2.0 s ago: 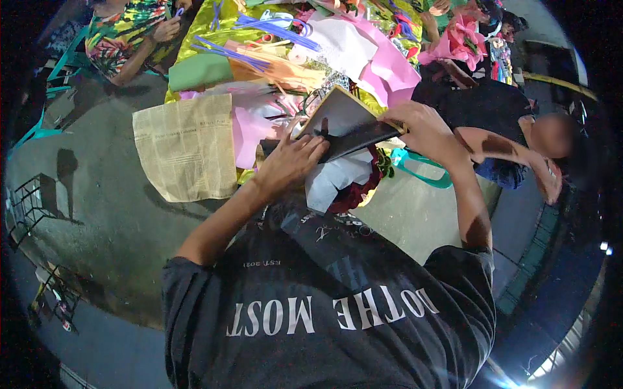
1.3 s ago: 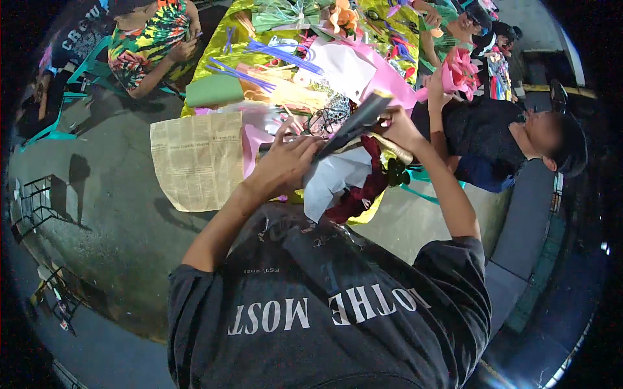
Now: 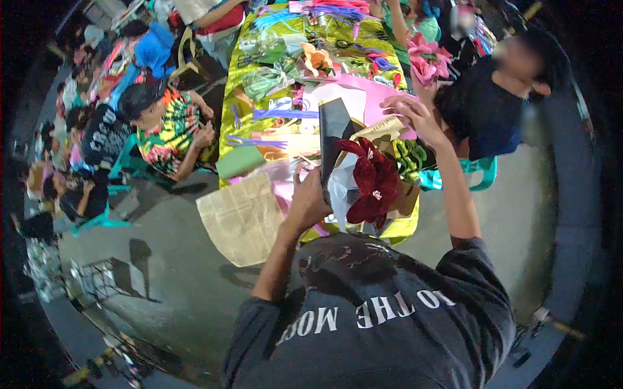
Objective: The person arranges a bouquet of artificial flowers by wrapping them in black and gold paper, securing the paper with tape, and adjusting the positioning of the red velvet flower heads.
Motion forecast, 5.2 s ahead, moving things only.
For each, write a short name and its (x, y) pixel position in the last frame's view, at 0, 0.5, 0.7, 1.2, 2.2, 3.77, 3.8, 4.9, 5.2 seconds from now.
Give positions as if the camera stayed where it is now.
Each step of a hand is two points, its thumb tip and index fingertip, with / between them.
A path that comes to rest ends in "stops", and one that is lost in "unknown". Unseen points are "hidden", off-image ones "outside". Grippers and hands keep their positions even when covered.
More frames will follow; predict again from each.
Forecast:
red velvet flower bouquet: (366, 181) (356, 146) (361, 151) (379, 163) (385, 158) (389, 148) (388, 148) (366, 147) (365, 148)
black gold-edged wrapping sheet: (332, 136) (311, 128) (315, 132) (333, 132) (328, 143) (333, 138) (332, 137) (313, 148) (309, 145)
left hand: (339, 197)/(323, 168) (350, 181)/(329, 160) (355, 182)/(336, 163) (370, 189)/(355, 168) (363, 180)/(362, 165) (375, 187)/(357, 159) (376, 186)/(358, 159) (372, 183)/(359, 158) (369, 177)/(359, 161)
right hand: (400, 105)/(389, 103) (372, 204)/(368, 195) (358, 205)/(360, 187) (360, 193)/(369, 175) (364, 185)/(372, 169) (364, 184)/(372, 163) (364, 183)/(372, 162) (375, 177)/(365, 166) (377, 182)/(363, 167)

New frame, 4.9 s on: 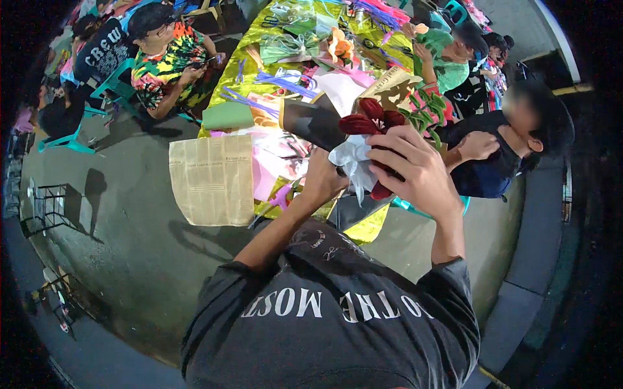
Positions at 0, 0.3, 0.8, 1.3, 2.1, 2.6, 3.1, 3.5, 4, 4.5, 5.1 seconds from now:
red velvet flower bouquet: (373, 141) (373, 141) (384, 148) (398, 151) (386, 149) (390, 171) (396, 190) (384, 206) (365, 202) (360, 200) (373, 212)
black gold-edged wrapping sheet: (314, 124) (314, 120) (321, 121) (325, 122) (328, 106) (351, 119) (368, 155) (366, 174) (321, 180) (313, 179) (338, 188)
left hand: (361, 177)/(355, 150) (361, 171)/(356, 153) (358, 176)/(356, 136) (358, 179)/(359, 154) (358, 170)/(361, 158) (374, 193)/(382, 170) (383, 210)/(393, 189) (374, 228)/(379, 206) (344, 224)/(344, 211) (345, 228)/(348, 211) (358, 243)/(359, 215)
right hand: (381, 169)/(376, 155) (383, 174)/(375, 156) (437, 179)/(444, 163) (379, 174)/(370, 157) (410, 211)/(415, 207) (374, 197)/(387, 180) (377, 194)/(387, 178) (361, 221)/(367, 202) (346, 237)/(345, 217) (346, 240)/(339, 229) (346, 239)/(340, 227)

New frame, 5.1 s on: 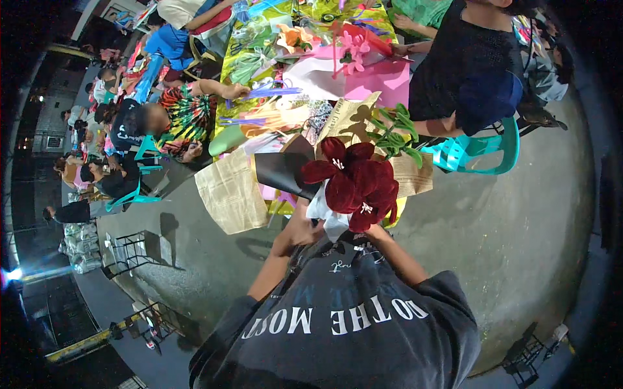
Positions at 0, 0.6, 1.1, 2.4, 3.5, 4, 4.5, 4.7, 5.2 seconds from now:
red velvet flower bouquet: (356, 182) (339, 204) (351, 192) (358, 180) (338, 164) (315, 150) (301, 149) stops
black gold-edged wrapping sheet: (284, 170) (268, 188) (279, 188) (292, 188) (274, 196) (253, 188) (252, 183) (249, 182) (248, 186)
black gold-edged wrapping sheet: (340, 196) (340, 196) (340, 196) (340, 196) (340, 196) (340, 196) (340, 196) (360, 173) (361, 179)
left hand: (330, 220)/(323, 190) (315, 223)/(317, 203) (331, 236)/(326, 204) (322, 236)/(311, 207) (261, 200)/(260, 197) (242, 193)/(245, 190) (240, 192)/(241, 188) (237, 187)/(239, 185) (242, 193)/(242, 190)
right hand: (339, 218)/(338, 207) (343, 224)/(342, 211) (355, 216)/(353, 203) (372, 215)/(371, 199) (356, 197)/(352, 179) (328, 175)/(330, 166) (344, 182)/(358, 177) (382, 187)/(397, 194) (389, 192)/(394, 188)

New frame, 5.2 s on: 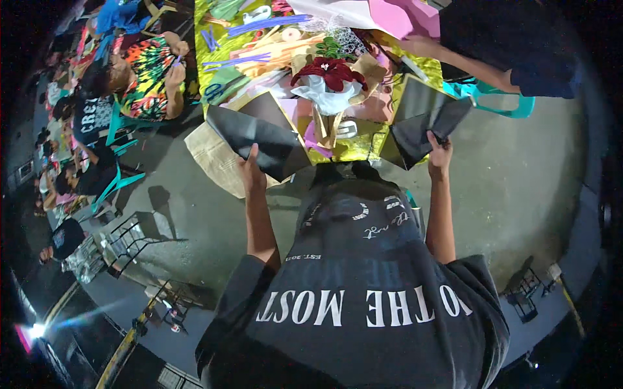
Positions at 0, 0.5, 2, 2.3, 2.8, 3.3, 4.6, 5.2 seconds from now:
black gold-edged wrapping sheet: (259, 136) (254, 143) (272, 103) (268, 111) stops
black gold-edged wrapping sheet: (424, 122) (408, 116) (398, 113) stops
left hand: (257, 147)/(254, 142) (251, 156)/(248, 149) (306, 123)/(289, 103) (341, 124)/(333, 99) (335, 122)/(330, 98) (338, 117)/(328, 92) (328, 110)/(332, 100) (314, 93)/(307, 93)
right hand: (429, 132)/(433, 128) (420, 121)/(431, 116) (352, 94)/(338, 90) (350, 102)/(338, 96) (348, 100)/(335, 96) (338, 108)/(330, 104) (343, 101)/(346, 106) (350, 98)/(349, 104)

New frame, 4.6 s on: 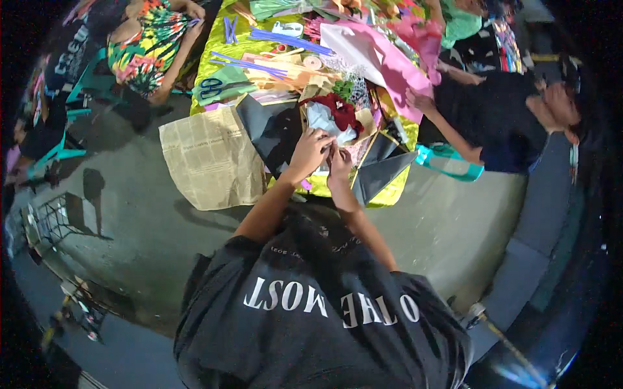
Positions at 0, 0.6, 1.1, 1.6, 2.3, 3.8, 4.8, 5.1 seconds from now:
left hand: (324, 147)/(331, 139) (313, 127)/(305, 125) (314, 128)/(306, 125) (314, 129)/(305, 125) (315, 131)/(306, 126) (323, 144)/(313, 124) (331, 144)/(316, 124) (329, 146)/(318, 126)

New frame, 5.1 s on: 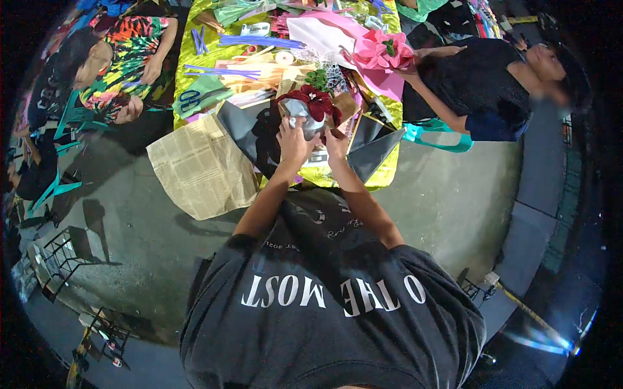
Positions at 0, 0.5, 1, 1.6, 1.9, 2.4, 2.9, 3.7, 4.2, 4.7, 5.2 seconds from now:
left hand: (315, 136)/(302, 119) (321, 133)/(299, 114) (316, 131)/(292, 116) (315, 135)/(294, 117) (315, 136)/(294, 117) (317, 136)/(297, 117) (316, 138)/(297, 118) (313, 141)/(283, 119) (313, 139)/(288, 123) (309, 144)/(290, 129) (304, 138)/(295, 130)
right hand: (325, 125)/(324, 132) (326, 126)/(324, 133) (325, 126)/(329, 124) (337, 118)/(348, 109) (333, 115)/(342, 113) (346, 126)/(349, 122) (324, 130)/(326, 127) (320, 131)/(319, 129) (323, 138)/(321, 134) stops

